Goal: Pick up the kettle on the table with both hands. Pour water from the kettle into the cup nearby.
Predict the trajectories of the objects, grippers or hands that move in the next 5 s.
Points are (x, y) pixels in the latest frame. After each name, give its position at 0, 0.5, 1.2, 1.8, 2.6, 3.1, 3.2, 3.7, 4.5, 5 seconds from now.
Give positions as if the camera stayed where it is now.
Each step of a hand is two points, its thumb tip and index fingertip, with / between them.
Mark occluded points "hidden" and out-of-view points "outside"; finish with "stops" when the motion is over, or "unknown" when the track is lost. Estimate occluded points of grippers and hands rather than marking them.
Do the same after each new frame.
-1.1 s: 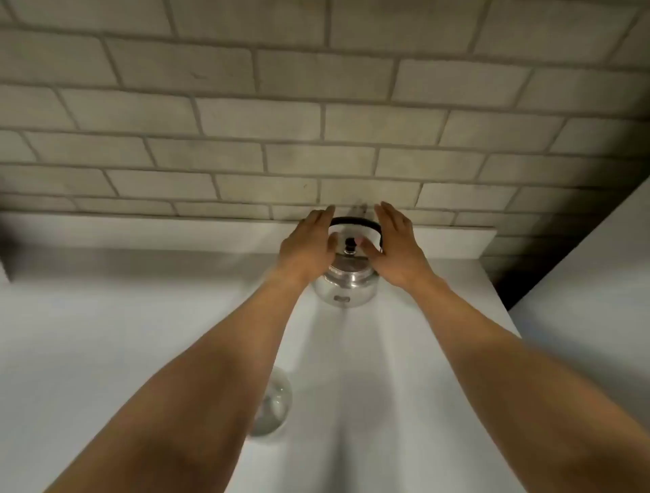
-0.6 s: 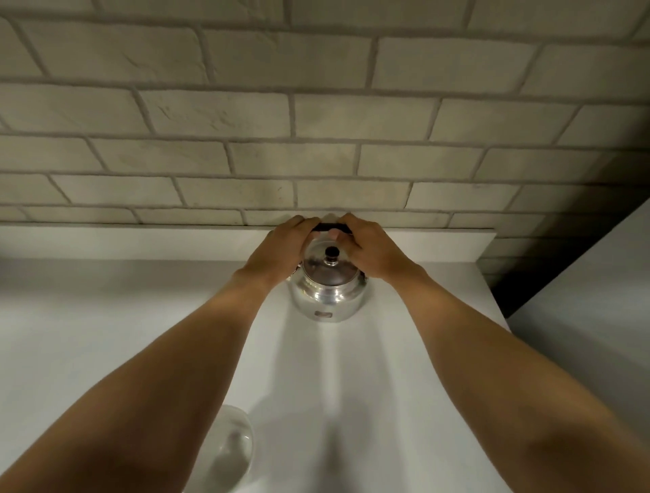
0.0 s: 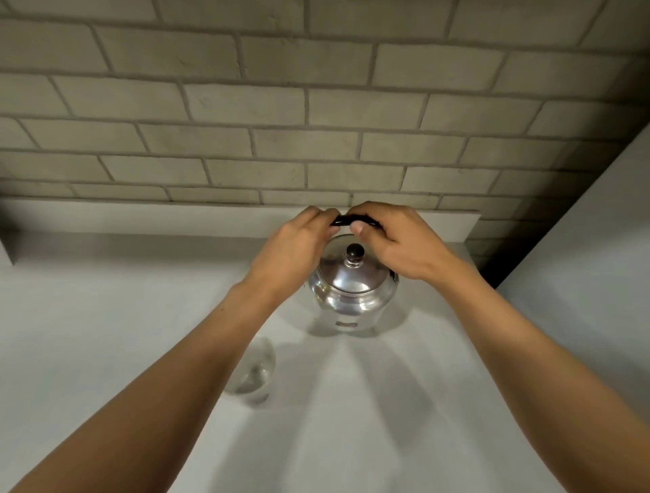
silver metal kettle with black handle: (351, 280) (385, 357) (375, 377) (361, 367) (374, 364) (380, 364) (379, 363) (372, 353) (364, 350) (363, 348)
left hand: (334, 228)/(336, 218) (361, 361)/(357, 322) (367, 406)/(346, 351) (342, 392)/(321, 344) (351, 387)/(323, 336) (351, 389)/(325, 335) (351, 388)/(325, 334) (347, 382)/(315, 330) (337, 382)/(309, 329) (336, 379)/(308, 329)
right hand: (355, 223)/(345, 222) (372, 294)/(370, 291) (340, 314)/(340, 303) (253, 329)/(280, 305) (230, 336)/(268, 314) (234, 334)/(274, 312) (235, 332)/(274, 311) (232, 327)/(272, 307) (222, 326)/(265, 307) (221, 326)/(267, 305)

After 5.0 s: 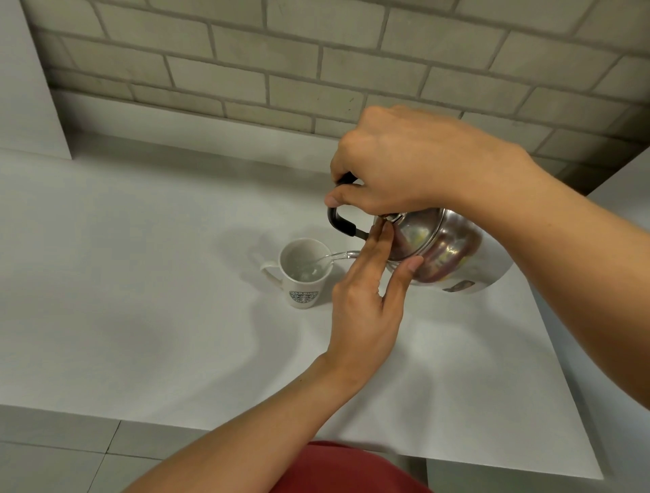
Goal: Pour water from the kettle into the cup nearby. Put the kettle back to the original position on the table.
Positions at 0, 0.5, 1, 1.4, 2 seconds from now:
silver metal kettle with black handle: (436, 236) (431, 240) (424, 250) (418, 265) (416, 229)
left hand: (411, 256)/(387, 218) (405, 260)/(382, 220) (402, 269)/(384, 227) (374, 238)/(363, 231) (395, 182)/(406, 166)
right hand: (323, 196)/(356, 189) (320, 199)/(354, 193) (331, 193)/(350, 191) (406, 193)/(406, 190) (448, 177)/(429, 168)

